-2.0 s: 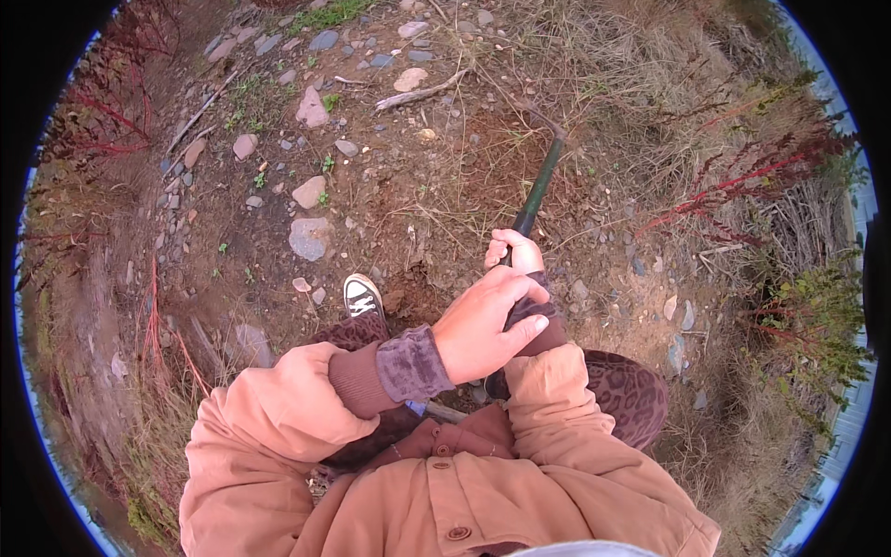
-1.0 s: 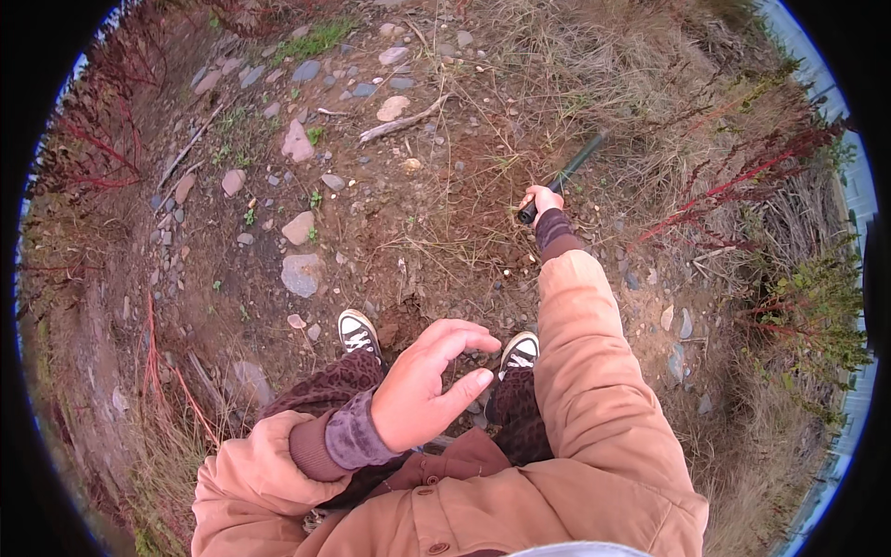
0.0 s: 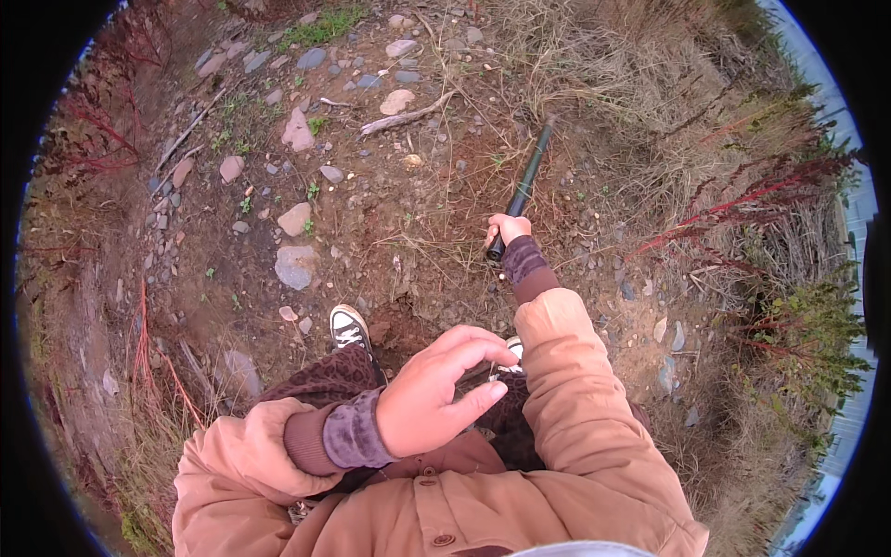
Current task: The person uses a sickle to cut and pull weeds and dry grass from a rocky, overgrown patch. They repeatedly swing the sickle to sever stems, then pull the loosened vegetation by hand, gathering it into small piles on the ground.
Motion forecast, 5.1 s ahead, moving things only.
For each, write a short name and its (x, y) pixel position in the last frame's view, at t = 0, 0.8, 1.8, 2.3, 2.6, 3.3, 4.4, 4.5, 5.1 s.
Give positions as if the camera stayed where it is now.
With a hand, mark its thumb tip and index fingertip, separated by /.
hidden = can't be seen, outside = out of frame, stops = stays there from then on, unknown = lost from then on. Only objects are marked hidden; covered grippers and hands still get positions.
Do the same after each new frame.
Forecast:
green-handled sickle: (528, 181) (527, 286) (551, 162) (579, 223) (591, 256) (615, 275) (597, 270) (596, 271) (598, 317)
bunch of long dry grass: (532, 136) (523, 158) (472, 162) (477, 170) (474, 204) (510, 222) (466, 205) (456, 195) (409, 236)
left hand: (503, 391)/(512, 364) (506, 371)/(513, 347) (514, 370)/(514, 350) (511, 382)/(513, 360) (499, 393)/(504, 371) (504, 266)/(478, 222) (435, 214)/(442, 209) (416, 207)/(425, 201) (362, 238)/(364, 235)
right hand: (491, 218)/(495, 221) (485, 388)/(500, 374) (566, 226)/(576, 219) (607, 311)/(618, 298) (611, 372)/(625, 357) (615, 384)/(631, 372) (617, 377)/(630, 366) (609, 381)/(622, 369) (623, 446)/(636, 435)

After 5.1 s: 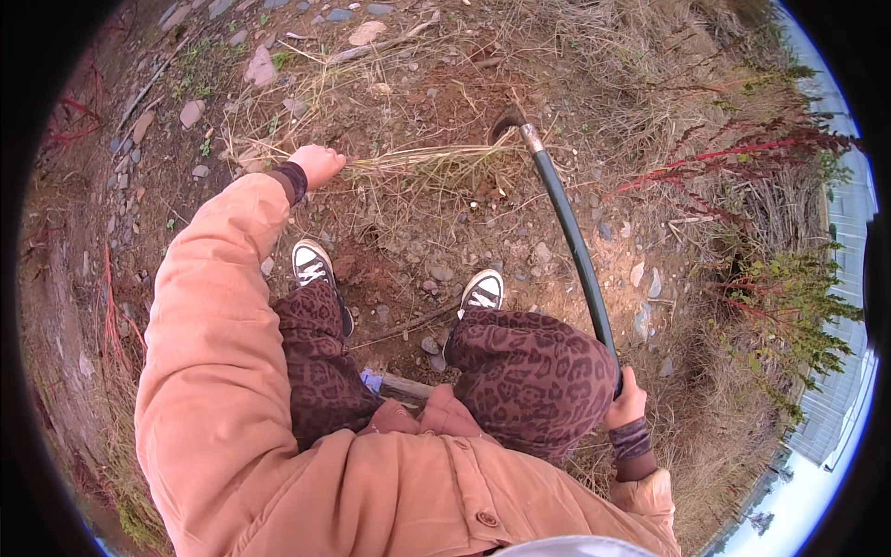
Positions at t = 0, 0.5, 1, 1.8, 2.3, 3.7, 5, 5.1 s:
green-handled sickle: (578, 251) (542, 167) (556, 163) (624, 343) (662, 266) (605, 312) (590, 328) (596, 340)
bunch of long dry grass: (376, 163) (214, 183) (145, 409) hidden hidden hidden hidden hidden
tall red-stemmed weed: (724, 157) (724, 157) (724, 157) (724, 157) (724, 157) (494, 127) (472, 119) (476, 118)
left hand: (326, 169)/(328, 165) (171, 238)/(175, 226) (155, 449)/(133, 454) (442, 163)/(433, 152) (645, 208)/(655, 205) (528, 144)/(534, 146) (520, 149)/(516, 153) (525, 153)/(521, 157)
right hand: (604, 389)/(618, 378) (587, 287)/(598, 269) (582, 295)/(601, 274) (554, 411)/(564, 404) (592, 340)/(601, 334) (569, 343)/(571, 348) (547, 371)/(554, 375) (551, 384)/(556, 388)

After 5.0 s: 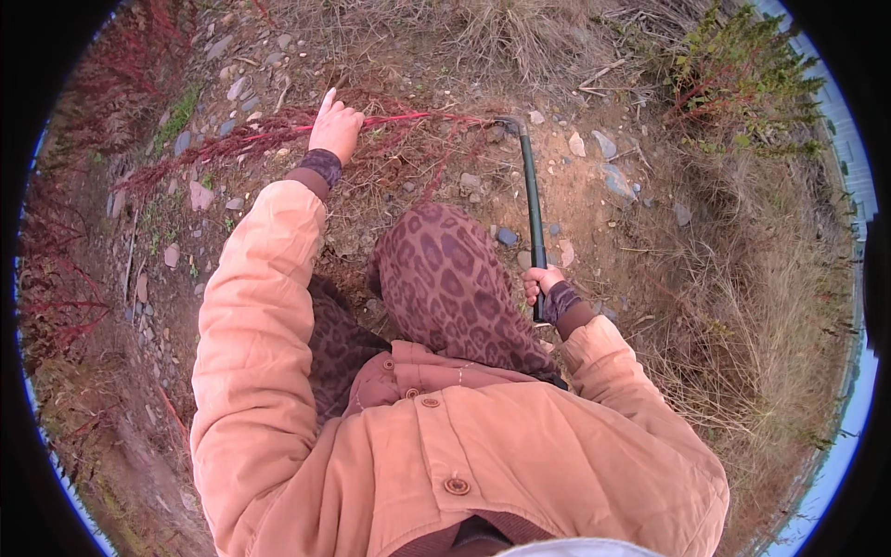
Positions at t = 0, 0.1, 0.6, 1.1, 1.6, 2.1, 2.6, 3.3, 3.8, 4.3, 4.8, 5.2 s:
green-handled sickle: (533, 209) (544, 215) (584, 263) (500, 110) (293, 156) (349, 139) (501, 103) (569, 149) (615, 165) (555, 181) (584, 245) (583, 250)
tall red-stemmed weed: (320, 130) (321, 128) (271, 123) (145, 307) (175, 548) hidden hidden hidden hidden hidden hidden hidden
left hand: (352, 122)/(355, 126) (356, 121)/(359, 126) (275, 121)/(281, 115) (156, 279)/(156, 273) outside (179, 276)/(171, 276) (364, 216)/(367, 205) (396, 197)/(363, 200) (384, 202)/(356, 204) (390, 196)/(375, 192) (377, 190)/(400, 176) (364, 180)/(398, 173)
right hand: (523, 272)/(532, 272) (532, 280)/(539, 281) (566, 355)/(575, 351) (542, 202)/(555, 206) (370, 198)/(380, 195) (384, 185)/(401, 184) (482, 120)/(500, 133) (550, 153)/(562, 170) (582, 166)/(591, 178) (533, 225)/(540, 231) (557, 268)/(558, 278) (556, 273)/(556, 286)

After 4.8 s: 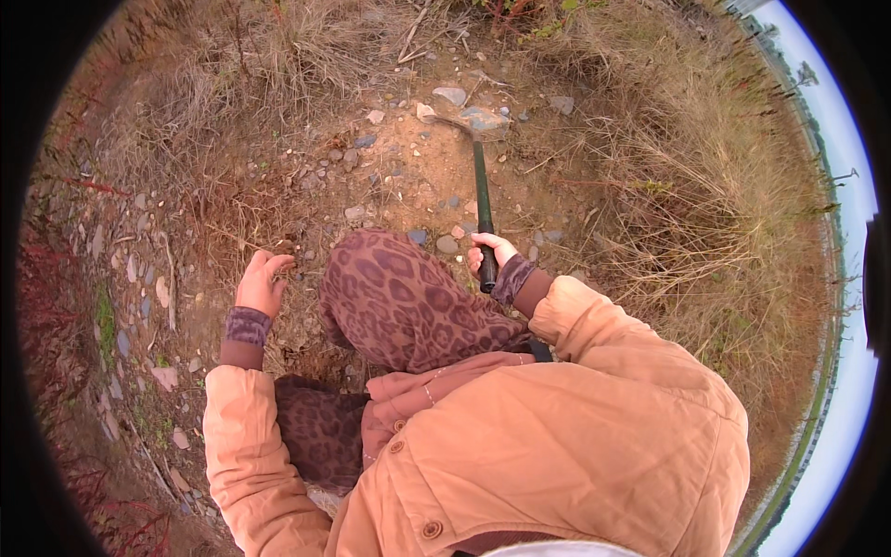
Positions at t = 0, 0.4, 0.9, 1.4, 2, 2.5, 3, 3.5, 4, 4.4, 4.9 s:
green-handled sickle: (482, 198) (484, 203) (564, 286) (506, 182) (488, 190) (454, 187) (470, 184) (415, 183) (286, 151) (286, 157) (333, 204)
left hand: (281, 283)/(288, 259) (266, 282)/(286, 257) (288, 296)/(295, 274) (281, 291)/(286, 273) (284, 287)/(285, 270) (281, 288)/(281, 267) (277, 267)/(265, 279) (271, 281)/(258, 285) (278, 325)/(273, 322) (280, 330)/(273, 320) (280, 337)/(274, 323)
right hand: (473, 234)/(479, 242) (475, 238)/(482, 250) (566, 305)/(581, 322) (486, 214)/(504, 228) (490, 238)/(504, 245) (467, 231)/(483, 236) (475, 226)/(486, 231) (447, 212)/(459, 216) (333, 183)/(341, 173) (343, 201)/(345, 186) (392, 245)/(394, 236)

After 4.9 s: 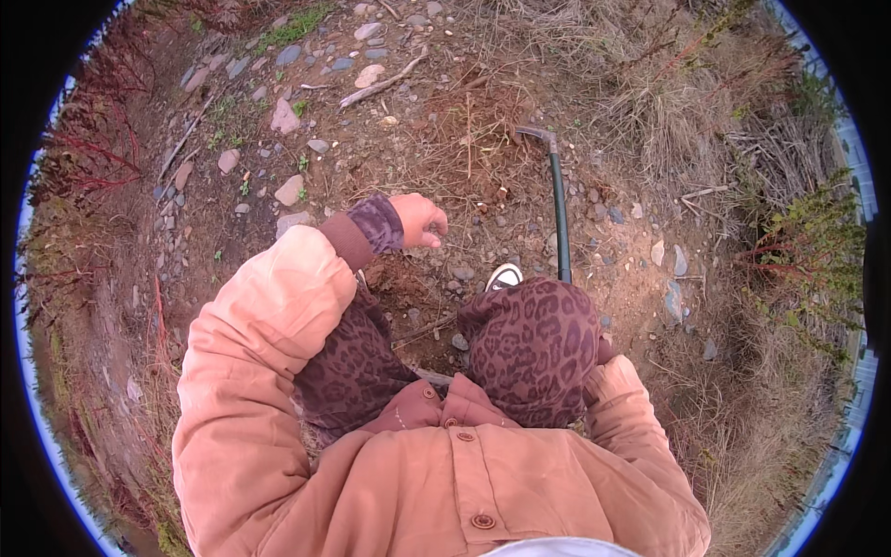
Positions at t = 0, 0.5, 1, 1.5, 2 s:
green-handled sickle: (561, 223) (588, 153) (577, 225) (542, 201) (596, 255)
left hand: (436, 248)/(443, 231) (451, 249)/(460, 231) (446, 258)/(455, 241) (447, 253)/(457, 236) (431, 266)/(445, 245)
right hand: (552, 297)/(560, 294) (560, 241)/(569, 233) (563, 304)/(568, 294) (531, 264)/(537, 261) (587, 365)/(592, 348)

